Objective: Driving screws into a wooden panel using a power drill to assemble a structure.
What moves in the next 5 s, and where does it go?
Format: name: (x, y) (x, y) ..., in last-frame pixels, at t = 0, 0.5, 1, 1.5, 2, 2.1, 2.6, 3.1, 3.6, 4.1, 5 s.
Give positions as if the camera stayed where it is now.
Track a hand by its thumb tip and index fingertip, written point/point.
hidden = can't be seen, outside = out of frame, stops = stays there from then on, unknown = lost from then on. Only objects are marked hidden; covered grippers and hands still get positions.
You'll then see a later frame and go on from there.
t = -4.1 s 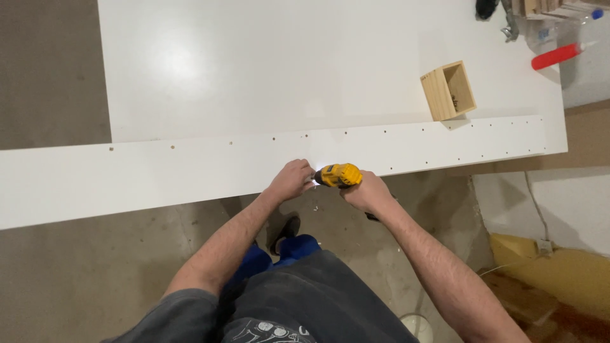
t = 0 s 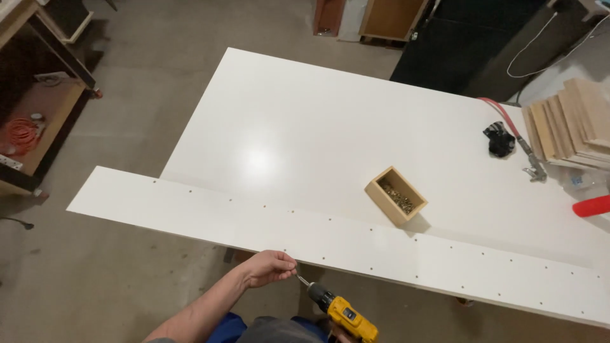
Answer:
yellow cordless drill: (346, 315) (271, 337) outside (259, 336) (254, 271) (253, 256) (252, 234) (254, 237) (251, 239) (254, 240) (277, 289)
small metal screw: (296, 272) (206, 280) (189, 284) (202, 283) (246, 263) (254, 251) (257, 243) stops
left hand: (293, 267)/(296, 266) (207, 281)/(212, 281) (191, 282)/(195, 282) (202, 283)/(205, 284) (243, 265)/(246, 263) (252, 255)/(255, 253) (257, 247)/(261, 245) (257, 241)/(259, 241) (254, 250)/(253, 248) (256, 250)/(253, 250) (218, 237)/(226, 232)
right hand: (328, 325)/(343, 311) outside/(267, 330) outside/(240, 339) outside (233, 292)/(253, 295) (235, 273)/(257, 273) (245, 254)/(259, 255) (246, 251)/(258, 257) (243, 251)/(257, 260) (247, 252)/(258, 264) (260, 297)/(269, 302)

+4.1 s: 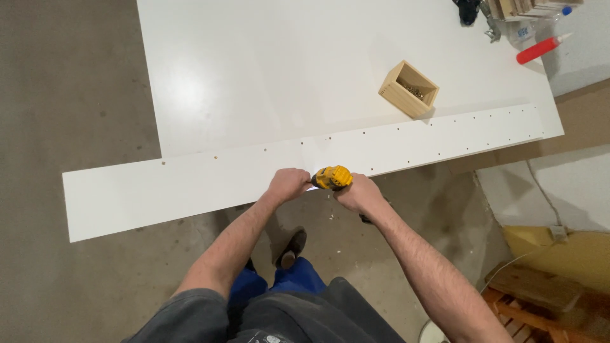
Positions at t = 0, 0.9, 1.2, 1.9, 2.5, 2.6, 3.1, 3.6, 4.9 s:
yellow cordless drill: (333, 178) (363, 209) (352, 225) (351, 221) (339, 213) (319, 200) (284, 185) (288, 190) (291, 187)
small metal screw: hidden hidden hidden (292, 212) (283, 208) (276, 197) (271, 184) (273, 185) hidden
left hand: (310, 186)/(305, 187) (265, 189)/(267, 182) (265, 198)/(266, 192) (291, 213)/(294, 209) (284, 212)/(282, 207) (276, 206)/(278, 197) (269, 193)/(272, 186) stops
right hand: (336, 191)/(344, 197) (354, 222)/(357, 222) (342, 238)/(341, 221) (345, 238)/(339, 223) (329, 235)/(337, 224) (313, 221)/(323, 212) (287, 201)/(298, 202) (289, 206)/(300, 207) (296, 201)/(305, 202)

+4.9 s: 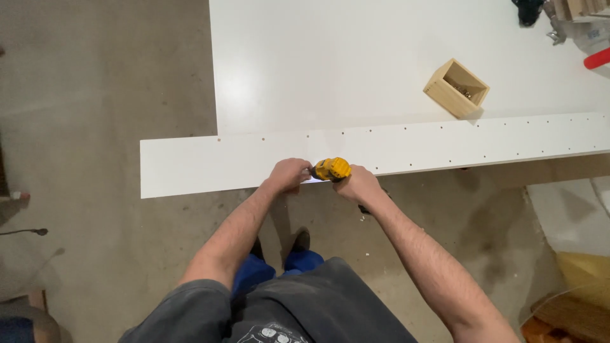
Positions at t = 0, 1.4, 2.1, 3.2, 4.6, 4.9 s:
yellow cordless drill: (332, 170) (312, 234) (299, 243) (273, 168) stops
small metal screw: hidden (262, 200) (252, 200) (268, 174) hidden hidden
left hand: (308, 179)/(309, 174) (261, 196)/(257, 197) (253, 192)/(251, 196) (269, 180)/(271, 177) (267, 187)/(267, 181) (268, 186)/(266, 181)
right hand: (336, 183)/(344, 186) (298, 247)/(304, 250) (283, 251)/(288, 250) (268, 185)/(286, 189) (280, 186)/(290, 193) (279, 182)/(289, 191)

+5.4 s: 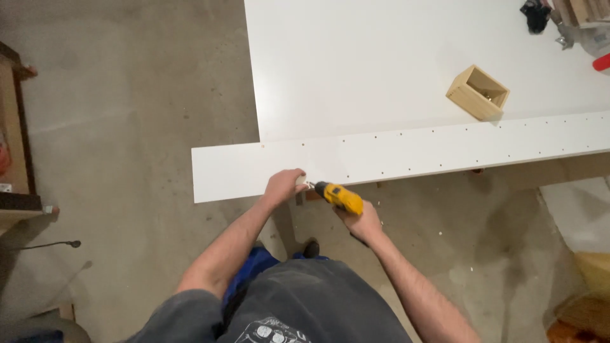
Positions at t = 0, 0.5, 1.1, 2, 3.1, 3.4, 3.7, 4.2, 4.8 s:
yellow cordless drill: (340, 198) (360, 246) (351, 243) (313, 253) (272, 176) (269, 180) (273, 186) (276, 187) (287, 209)
small metal screw: hidden (290, 208) (288, 217) (259, 220) (268, 186) (267, 188) (266, 190) stops
left hand: (306, 185)/(304, 177) (288, 207)/(290, 215) (284, 210)/(288, 211) (261, 212)/(258, 220) (266, 189)/(270, 189) stops
right hand: (337, 214)/(345, 211) (351, 256)/(349, 243) (341, 254)/(339, 242) (299, 263)/(302, 250) (270, 195)/(286, 193) (269, 193)/(283, 196) (278, 195)/(288, 199) (281, 195)/(289, 200) (286, 220)/(294, 221)

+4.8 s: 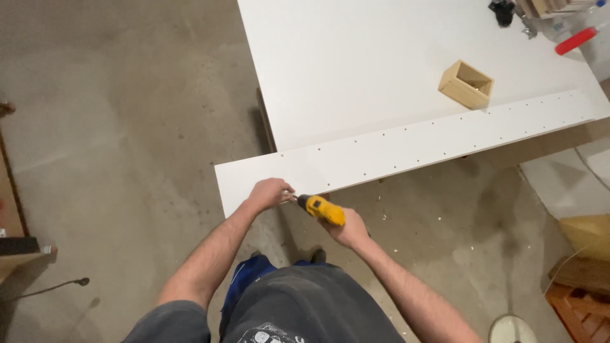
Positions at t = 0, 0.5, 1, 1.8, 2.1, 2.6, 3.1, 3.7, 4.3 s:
yellow cordless drill: (322, 210) (406, 280) (469, 276) (596, 221) outside outside outside stops
small metal screw: hidden hidden hidden (599, 167) outside outside (588, 101) (598, 98) hidden
left hand: (292, 198)/(292, 193) (333, 233)/(339, 230) (436, 229)/(435, 233) (563, 174)/(562, 174) (596, 159)/(596, 160) outside (563, 114)/(560, 110) (573, 111)/(568, 107) (579, 109)/(574, 105)
right hand: (324, 220)/(330, 220) (395, 282)/(400, 280) (463, 276)/(471, 279) (585, 217)/(584, 217) outside/(606, 195) outside outside stops

